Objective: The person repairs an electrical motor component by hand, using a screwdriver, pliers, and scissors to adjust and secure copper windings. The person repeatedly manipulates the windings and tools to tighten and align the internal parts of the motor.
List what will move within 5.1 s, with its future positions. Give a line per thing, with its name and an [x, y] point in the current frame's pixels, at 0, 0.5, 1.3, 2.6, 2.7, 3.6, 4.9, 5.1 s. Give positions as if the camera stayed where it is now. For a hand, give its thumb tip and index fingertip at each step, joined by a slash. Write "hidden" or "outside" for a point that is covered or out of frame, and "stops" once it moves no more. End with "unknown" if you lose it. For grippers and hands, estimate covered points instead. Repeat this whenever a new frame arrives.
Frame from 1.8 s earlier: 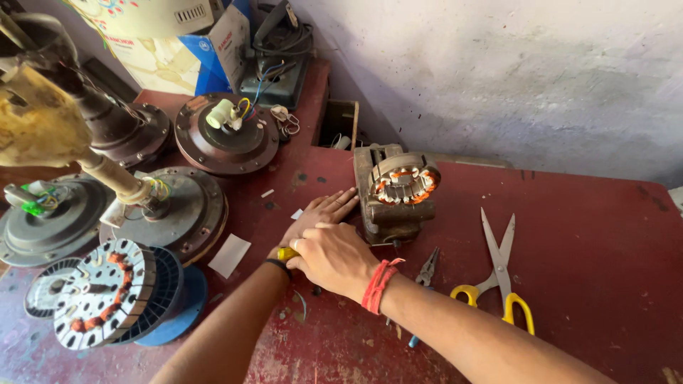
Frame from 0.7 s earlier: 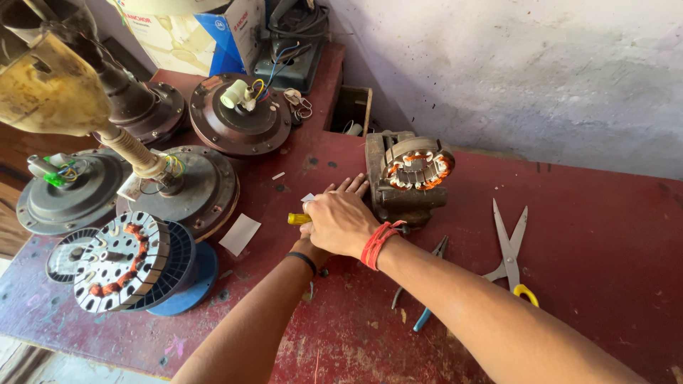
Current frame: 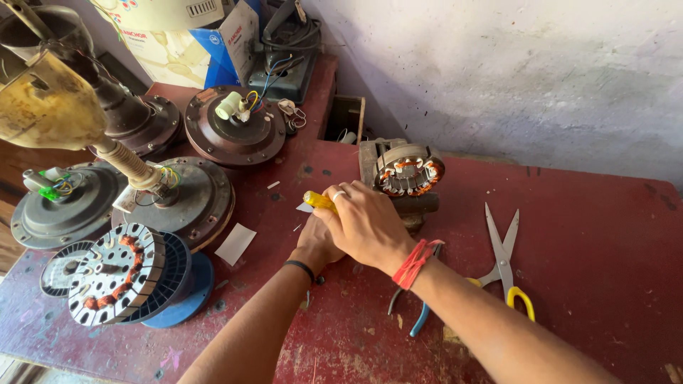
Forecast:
yellow-handled screwdriver: [319, 202] [332, 197] [331, 187] [547, 272] stops
left hand: [353, 229]/[351, 218] [360, 228]/[356, 219] [361, 231]/[354, 215] [384, 150]/[397, 147] [392, 154]/[403, 153] [406, 165]/[411, 167] [405, 159]/[415, 166] [356, 164]/[369, 162]
right hand: [317, 206]/[329, 197] [324, 201]/[339, 188] [323, 195]/[332, 183] [421, 184]/[431, 159] [422, 182]/[430, 160] [427, 177]/[433, 158] [430, 182]/[430, 165] [436, 204]/[449, 181]

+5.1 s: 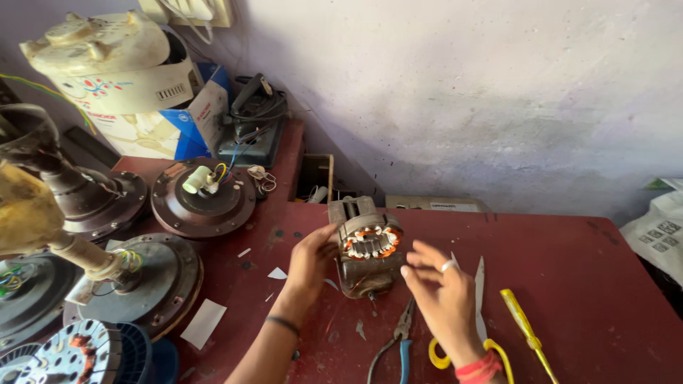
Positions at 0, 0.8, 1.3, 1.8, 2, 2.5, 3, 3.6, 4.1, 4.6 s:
left hand: [326, 234]/[339, 229] [329, 284]/[329, 272] [317, 251]/[317, 245] [326, 242]/[328, 235] [331, 243]/[332, 236] [336, 244]/[335, 240] [329, 235]/[333, 230] [366, 271]/[367, 224] [364, 268]/[362, 233] [366, 271]/[368, 230]
right hand: [406, 273]/[415, 248] [400, 334]/[402, 328] [397, 331]/[399, 325] [395, 320]/[396, 316] [396, 320]/[398, 316] [401, 258]/[402, 205] [381, 269]/[371, 228] [376, 258]/[375, 225] [375, 260]/[377, 227] [398, 257]/[397, 214]

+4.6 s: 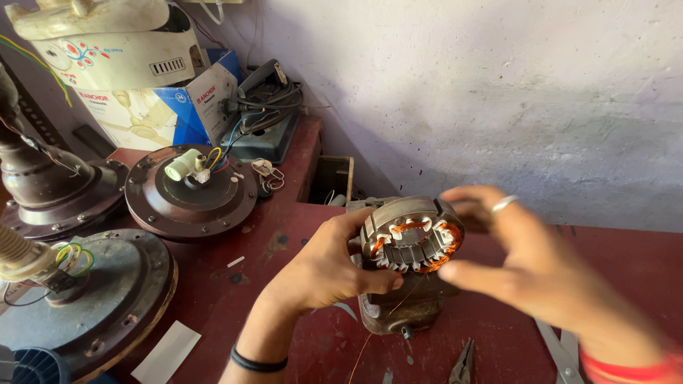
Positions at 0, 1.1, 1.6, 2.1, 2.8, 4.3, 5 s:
blue-handled needle-nose pliers: [463, 366] [463, 366] outside outside [460, 317] [504, 321] [465, 320]
ring-shaped motor stator with copper windings: [411, 236] [411, 233] [417, 227] [418, 221] [414, 222] [418, 226] [416, 228]
left hand: [400, 288]/[403, 228] [390, 285]/[388, 244] [394, 281]/[391, 238] [396, 280]/[400, 242] [394, 286]/[398, 242] stops
right hand: [449, 271]/[445, 207] outside/[441, 353] outside outside/[509, 379] [539, 313]/[568, 280] [574, 226]/[515, 210] [538, 353]/[535, 284]

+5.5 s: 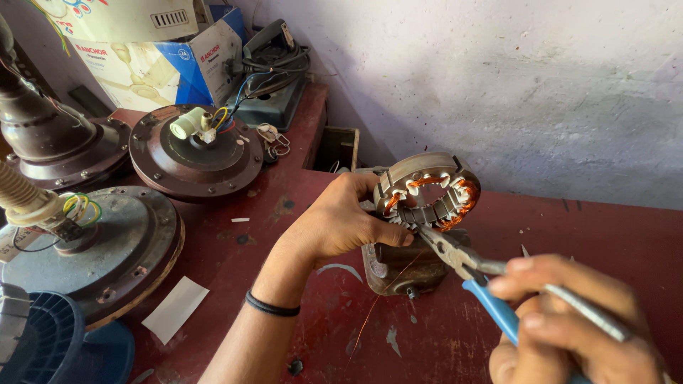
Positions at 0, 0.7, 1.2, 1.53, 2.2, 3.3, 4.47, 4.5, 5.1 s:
blue-handled needle-nose pliers: [477, 274] [422, 358] [354, 372] [324, 383] [352, 362] [456, 383] [494, 317] [494, 317] [499, 357]
ring-shaped motor stator with copper windings: [427, 193] [427, 195] [430, 196] [428, 189] [438, 202] stops
left hand: [407, 246]/[406, 208] [408, 246]/[412, 200] [409, 249]/[413, 202] [409, 236]/[418, 194] [359, 194]/[360, 200] [448, 290]/[453, 299] [408, 260]/[386, 236] [408, 260]/[386, 237] [410, 260]/[391, 242]
right hand: [518, 311]/[540, 307] [412, 373]/[418, 369] [360, 370]/[368, 361] [337, 375]/[335, 335] [336, 383]/[333, 341] outside outside/[469, 331] outside/[469, 331] outside/[486, 382]

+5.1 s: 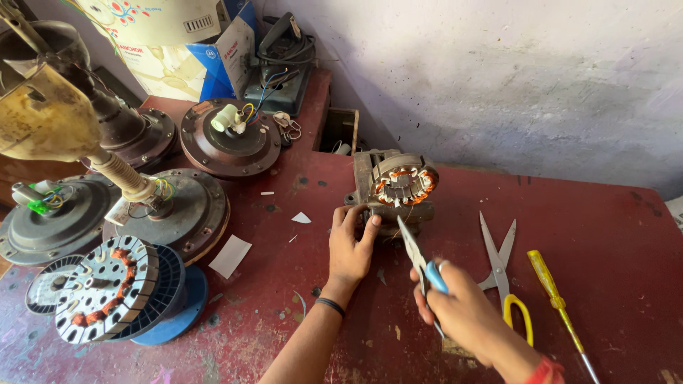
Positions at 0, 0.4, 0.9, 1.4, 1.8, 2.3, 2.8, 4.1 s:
blue-handled needle-nose pliers: [420, 267] [419, 322] [406, 311] [400, 309] stops
thin copper wire strand: [396, 227] [396, 227] [396, 227] [396, 227] [396, 227] [379, 250] [393, 245] [410, 245]
small white insulation paper strip: hidden [394, 209] [397, 200] [346, 221] [314, 234] stops
left hand: [377, 217]/[368, 207] [382, 230]/[370, 215] [391, 217]/[403, 200] [328, 228]/[333, 219] [366, 303]/[363, 294] [364, 331]/[350, 297] [386, 270]/[385, 266] [382, 224]/[388, 207]
right hand: [432, 296]/[416, 282] [436, 345]/[434, 314] [419, 328]/[425, 301] [413, 308]/[421, 286] [403, 282]/[396, 252] [405, 226]/[402, 213] [407, 226]/[407, 217] [415, 206]/[423, 199]

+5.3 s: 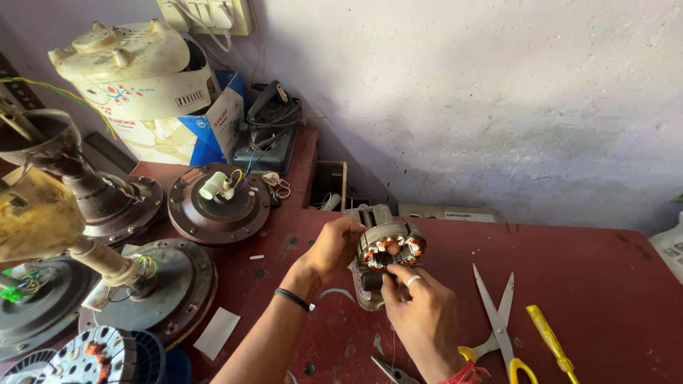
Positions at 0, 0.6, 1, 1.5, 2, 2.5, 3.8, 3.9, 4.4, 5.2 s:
thin copper wire strand: [394, 336] [399, 355] [400, 361] [394, 359] [414, 376] outside [419, 381] stops
left hand: [360, 224]/[381, 237] [364, 222]/[381, 237] [353, 238]/[385, 233] [353, 249]/[382, 241] [371, 277]/[384, 253] [396, 277]/[385, 249] [397, 280]/[392, 243] stops
right hand: [386, 278]/[391, 266] [388, 279]/[392, 277] [390, 278]/[395, 275] [389, 284]/[396, 273] [402, 295]/[403, 293] [406, 284]/[408, 279] stops

